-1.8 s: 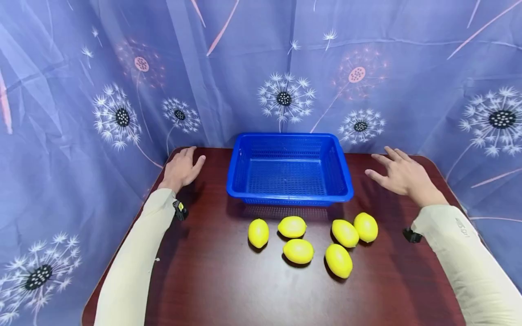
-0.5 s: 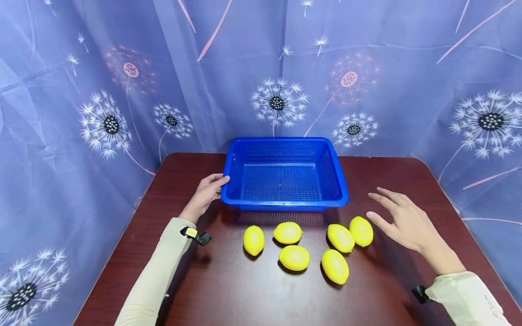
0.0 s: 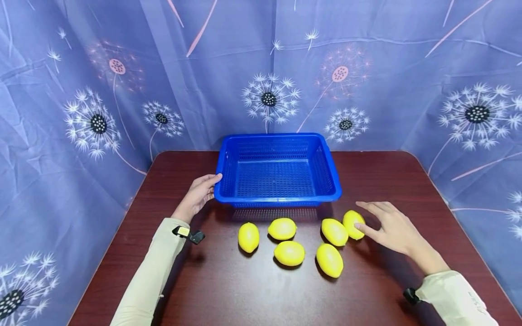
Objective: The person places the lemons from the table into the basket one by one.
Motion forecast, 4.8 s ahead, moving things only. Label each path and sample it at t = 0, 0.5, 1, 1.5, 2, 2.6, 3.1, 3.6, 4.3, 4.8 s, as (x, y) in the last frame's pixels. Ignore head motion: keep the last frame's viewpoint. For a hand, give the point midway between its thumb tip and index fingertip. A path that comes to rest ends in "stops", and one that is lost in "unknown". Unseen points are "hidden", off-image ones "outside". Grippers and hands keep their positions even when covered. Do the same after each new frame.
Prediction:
yellow lemon: (354, 225) (354, 224) (357, 222) (367, 208) (360, 175) (322, 149) (297, 147) (275, 147) (260, 158) (255, 166)
right hand: (359, 215) (354, 225) (356, 222) (367, 209) (362, 175) (323, 149) (297, 147) (277, 148) (261, 157) (255, 166)

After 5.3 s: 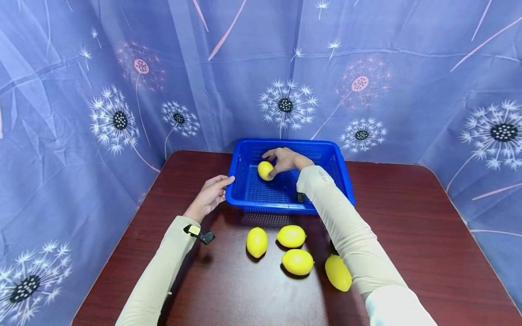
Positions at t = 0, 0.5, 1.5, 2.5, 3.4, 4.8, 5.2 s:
yellow lemon: (346, 244) (346, 244) (346, 244) (346, 244) (348, 243) (354, 209) (343, 191)
right hand: (267, 166) (276, 151) (334, 202) (349, 240) (349, 242) (358, 210) (347, 190)

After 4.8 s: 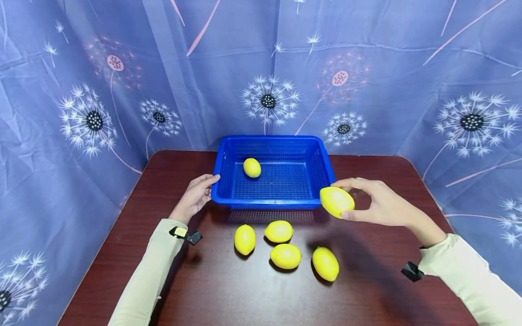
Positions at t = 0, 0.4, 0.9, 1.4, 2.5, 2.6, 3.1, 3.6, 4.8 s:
yellow lemon: (337, 202) (326, 185) (309, 165) (292, 154) (274, 162) stops
right hand: (341, 202) (329, 184) (311, 163) (293, 153) (276, 161) (275, 162) (273, 163) (277, 155) (321, 206)

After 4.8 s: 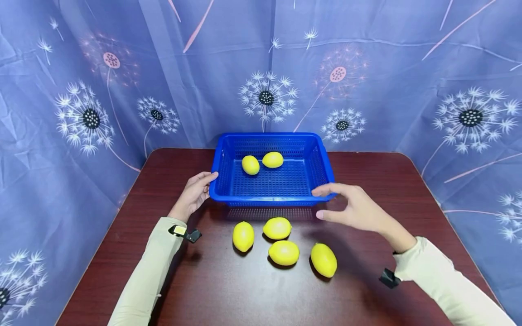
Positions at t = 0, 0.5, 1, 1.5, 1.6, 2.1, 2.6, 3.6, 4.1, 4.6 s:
yellow lemon: (323, 260) (323, 260) (323, 260) (324, 260) (324, 260) (323, 259) (326, 252) (327, 174) (312, 157) (301, 147)
right hand: (318, 203) (325, 234) (323, 252) (322, 259) (322, 259) (322, 258) (326, 250) (327, 174) (312, 154) (301, 144)

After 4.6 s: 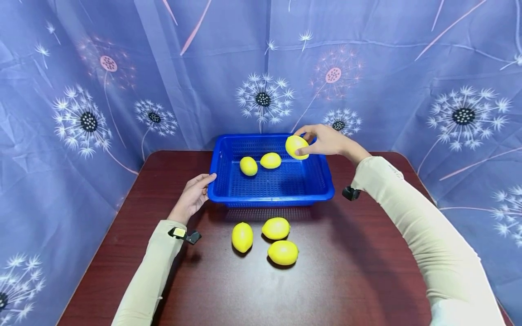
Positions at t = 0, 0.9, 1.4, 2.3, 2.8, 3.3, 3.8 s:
yellow lemon: (298, 147) (292, 155) (293, 160) stops
right hand: (298, 144) (292, 154) (292, 160) (292, 152) (301, 149) (307, 176) (296, 222)

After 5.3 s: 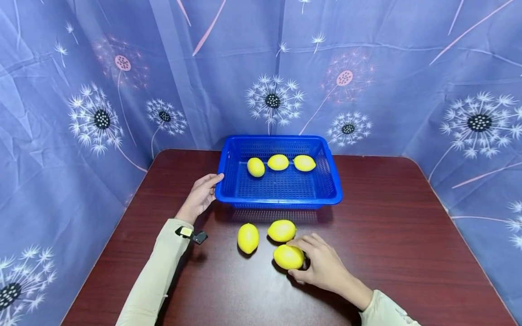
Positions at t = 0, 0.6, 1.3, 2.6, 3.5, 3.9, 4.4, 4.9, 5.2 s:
yellow lemon: (289, 257) (294, 252) (301, 225) (290, 170) (278, 168) (273, 173) (270, 176) (278, 181) (277, 181)
right hand: (292, 260) (296, 255) (305, 227) (294, 169) (280, 168) (275, 172) (273, 175) (274, 175) (273, 168)

